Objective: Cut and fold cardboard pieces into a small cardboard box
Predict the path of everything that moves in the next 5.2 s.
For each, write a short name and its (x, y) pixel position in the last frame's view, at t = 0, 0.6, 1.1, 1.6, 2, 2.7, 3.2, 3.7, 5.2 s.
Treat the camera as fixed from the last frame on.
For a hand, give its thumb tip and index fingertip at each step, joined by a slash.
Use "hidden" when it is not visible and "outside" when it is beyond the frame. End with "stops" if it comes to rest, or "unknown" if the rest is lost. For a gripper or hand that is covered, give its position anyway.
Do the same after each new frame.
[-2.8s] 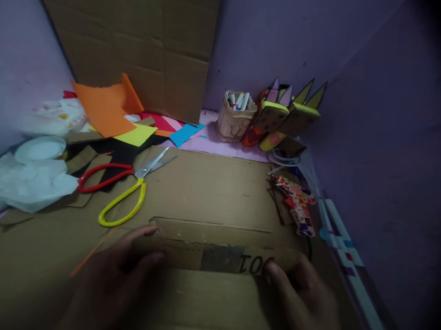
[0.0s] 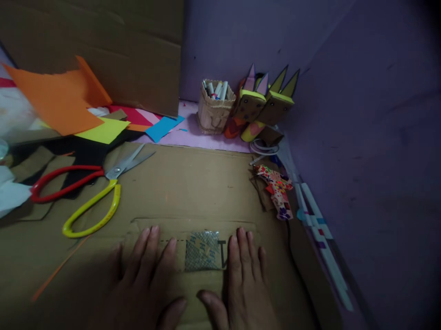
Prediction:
cardboard piece with tape and J01 print: (196, 250) (192, 251) (193, 255) (183, 230) (198, 237) (193, 222) (174, 229) (160, 229) (206, 253)
left hand: (177, 292)/(176, 244) (144, 275)/(154, 237) (167, 274)/(174, 237) (177, 259)/(177, 225) (192, 290)/(193, 226) (194, 281)/(195, 252) (174, 304)/(183, 270) (168, 315)/(180, 275) outside/(204, 287)
right hand: (204, 288)/(228, 240) (215, 280)/(242, 242) (219, 278)/(241, 234) (187, 215)/(174, 196) (207, 214)/(189, 201) (202, 206)/(184, 198) (173, 248)/(180, 251) (157, 264)/(176, 261) (258, 186)/(229, 190)

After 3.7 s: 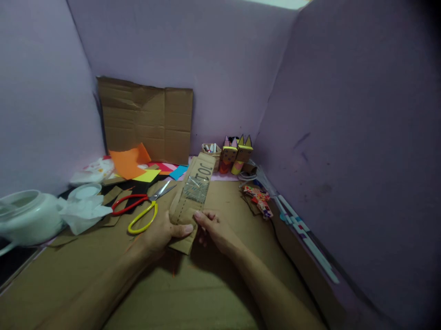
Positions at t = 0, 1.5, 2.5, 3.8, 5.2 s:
cardboard piece with tape and J01 print: (193, 200) (215, 223) (220, 228) (209, 208) (231, 194)
left hand: (200, 230)/(202, 224) (213, 259)/(216, 245) (209, 272)/(210, 253) (202, 228)/(203, 228) (144, 206)/(141, 210)
right hand: (193, 212)/(199, 228) (235, 185)/(223, 193) (247, 183)/(239, 188) (204, 208)/(203, 205) (228, 194)/(229, 187)

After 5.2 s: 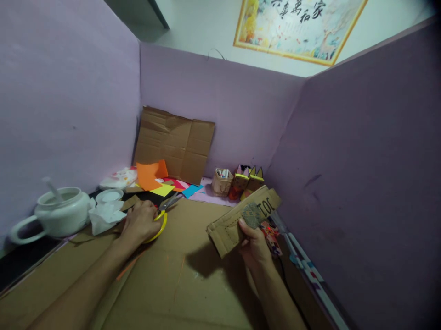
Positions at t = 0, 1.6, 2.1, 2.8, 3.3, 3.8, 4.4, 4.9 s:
cardboard piece with tape and J01 print: (243, 221) (251, 218) (237, 222) (213, 226) (211, 233) (216, 237) (202, 239) (207, 242)
red and yellow handled scissors: (158, 212) (177, 232) (177, 231) (177, 242) (165, 222) (172, 230) (163, 216) (157, 215)
left hand: (159, 218)/(155, 222) (185, 234)/(188, 220) (189, 235)/(190, 222) (187, 242)/(189, 228) (181, 229)/(178, 219) (188, 241)/(188, 224) (173, 226)/(176, 214) (162, 222)/(162, 211)
right hand: (240, 220)/(241, 214) (249, 217)/(250, 210) (239, 222)/(237, 215) (224, 226)/(212, 221) (223, 240)/(221, 221) (225, 237)/(218, 231) (224, 230)/(223, 226) (222, 235)/(223, 231)

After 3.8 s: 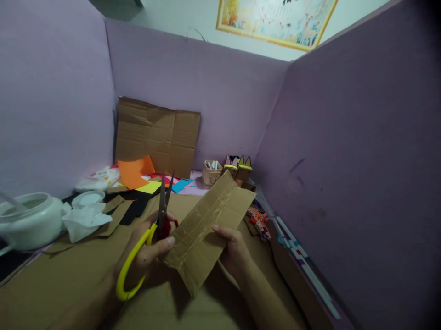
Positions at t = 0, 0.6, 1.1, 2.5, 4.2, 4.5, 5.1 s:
cardboard piece with tape and J01 print: (207, 229) (194, 233) (200, 235) (216, 240) (215, 246) (215, 246) (211, 251)
red and yellow handled scissors: (157, 229) (148, 215) (144, 215) (153, 221) stops
yellow paper strip: (150, 187) (150, 187) (150, 187) (150, 187) (134, 169) (140, 170) (157, 188)
left hand: (175, 238)/(174, 220) (160, 225)/(163, 211) (149, 221)/(149, 209) (193, 276)/(194, 271) (137, 168)/(135, 169) (142, 175)/(140, 173) (152, 194)/(160, 190)
right hand: (214, 229)/(207, 224) (213, 222)/(212, 219) (212, 227)/(213, 224) (238, 235)/(258, 218) unknown

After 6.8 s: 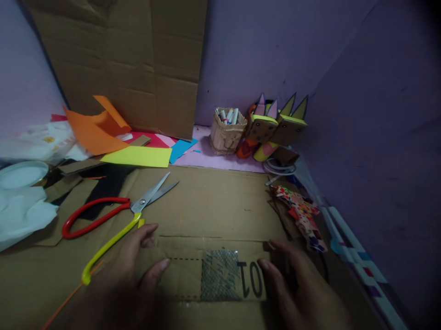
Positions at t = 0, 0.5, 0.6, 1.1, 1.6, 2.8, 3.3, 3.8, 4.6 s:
cardboard piece with tape and J01 print: (214, 270) (215, 269) (214, 270) (216, 260) (218, 297) (217, 274) (197, 210) (190, 303) (196, 308)
left hand: (157, 253)/(152, 226) (161, 250)/(160, 224) (162, 250)/(162, 223) (169, 247)/(164, 217) unknown
right hand: (267, 263)/(268, 244) (266, 258)/(272, 237) (267, 258)/(271, 239) (263, 255)/(275, 236) outside/(162, 316) outside/(263, 280) outside/(313, 250) outside/(214, 251) (242, 326)/(225, 252)

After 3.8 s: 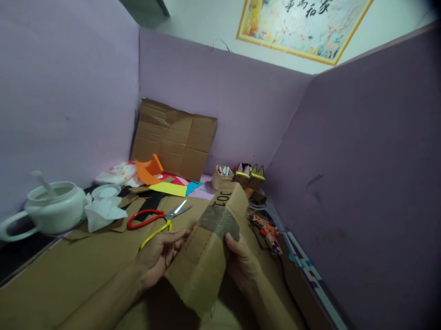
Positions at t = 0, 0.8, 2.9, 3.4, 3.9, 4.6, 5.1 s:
cardboard piece with tape and J01 print: (208, 244) (212, 242) (278, 205) (266, 204) (263, 211) (222, 252) (217, 265)
left hand: (186, 235)/(190, 235) (195, 228)/(200, 225) unknown
right hand: (224, 236)/(219, 222) (229, 241)/(223, 225) (294, 210)/(296, 199) (282, 211)/(282, 194) (273, 215)/(271, 208) (227, 250)/(218, 246) (229, 301)/(225, 271)

